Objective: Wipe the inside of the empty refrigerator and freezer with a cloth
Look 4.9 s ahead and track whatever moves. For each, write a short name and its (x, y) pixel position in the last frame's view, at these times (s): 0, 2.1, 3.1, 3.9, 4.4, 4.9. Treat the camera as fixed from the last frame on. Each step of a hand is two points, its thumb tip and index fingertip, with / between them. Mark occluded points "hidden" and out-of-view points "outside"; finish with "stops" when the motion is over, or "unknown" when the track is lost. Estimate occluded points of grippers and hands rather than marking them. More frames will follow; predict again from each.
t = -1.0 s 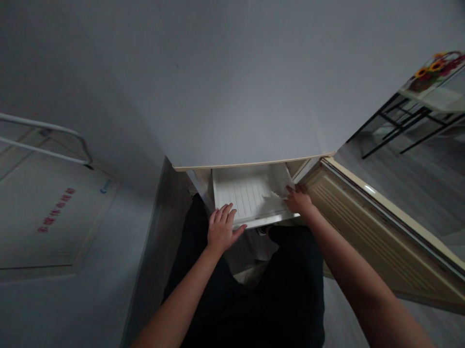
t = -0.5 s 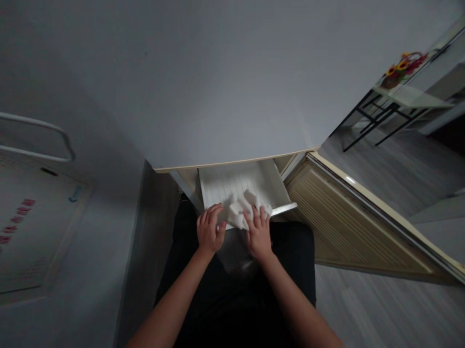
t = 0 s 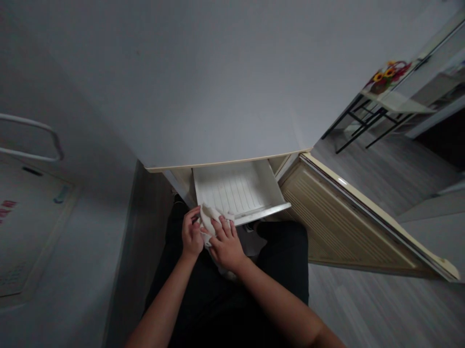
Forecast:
white cleaning cloth: (215, 222) (224, 239) (237, 229) (288, 215) (224, 235) (225, 235)
right hand: (208, 247)/(202, 230) (203, 242)/(205, 234) (239, 215)/(227, 213) (289, 210)/(282, 204) (233, 226)/(229, 223) (242, 226)/(239, 225)

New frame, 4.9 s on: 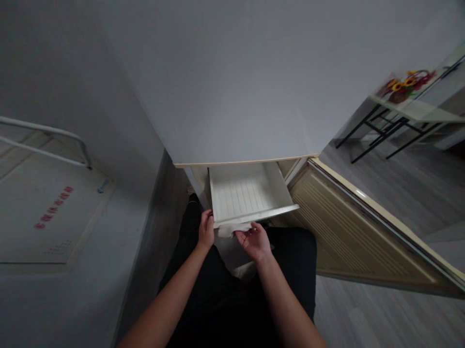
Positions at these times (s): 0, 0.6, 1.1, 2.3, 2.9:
white cleaning cloth: (234, 230) (261, 225) (262, 225) (243, 177) (243, 216)
white plastic freezer drawer: (248, 192) (248, 192) (249, 194) (243, 176) (243, 176)
left hand: (211, 217)/(213, 211) (230, 228)/(214, 210) (230, 228)/(214, 210) (227, 225)/(210, 211) (228, 210)/(228, 210)
right hand: (250, 224)/(247, 223) (268, 223)/(268, 219) (268, 222)/(269, 218) (249, 168)/(245, 168) (254, 217)/(252, 212)

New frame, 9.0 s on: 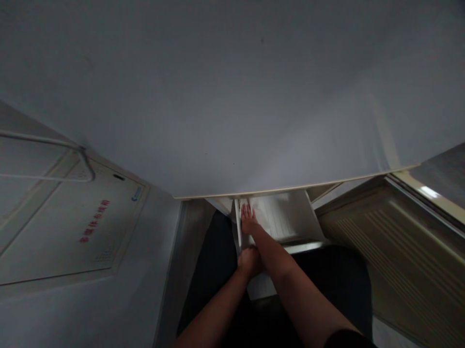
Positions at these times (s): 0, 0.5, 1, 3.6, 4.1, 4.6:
white cleaning cloth: (248, 217) (287, 212) (262, 218) hidden hidden (301, 226)
left hand: (266, 261)/(262, 255) (270, 260)/(265, 252) (269, 260)/(264, 252) (250, 239)/(241, 226) stops
right hand: (242, 223)/(242, 209) (281, 220)/(285, 207) (267, 235)/(263, 215) unknown

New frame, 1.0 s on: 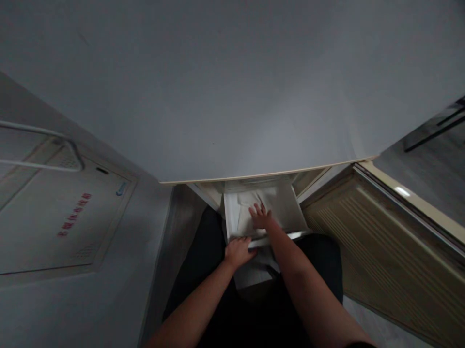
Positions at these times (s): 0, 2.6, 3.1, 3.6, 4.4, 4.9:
white cleaning cloth: (250, 213) hidden hidden (287, 218) (285, 197) (293, 214)
left hand: (256, 250)/(251, 244) (238, 231)/(229, 220) stops

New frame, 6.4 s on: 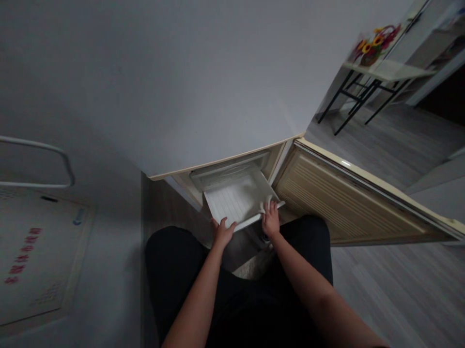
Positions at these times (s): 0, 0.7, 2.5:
white cleaning cloth: (267, 207) (245, 222) (248, 229)
left hand: (234, 224)/(227, 221) (245, 230)/(243, 225) (249, 231)/(245, 221)
right hand: (264, 215)/(266, 206) (249, 217)/(250, 222) (243, 224)/(240, 223)

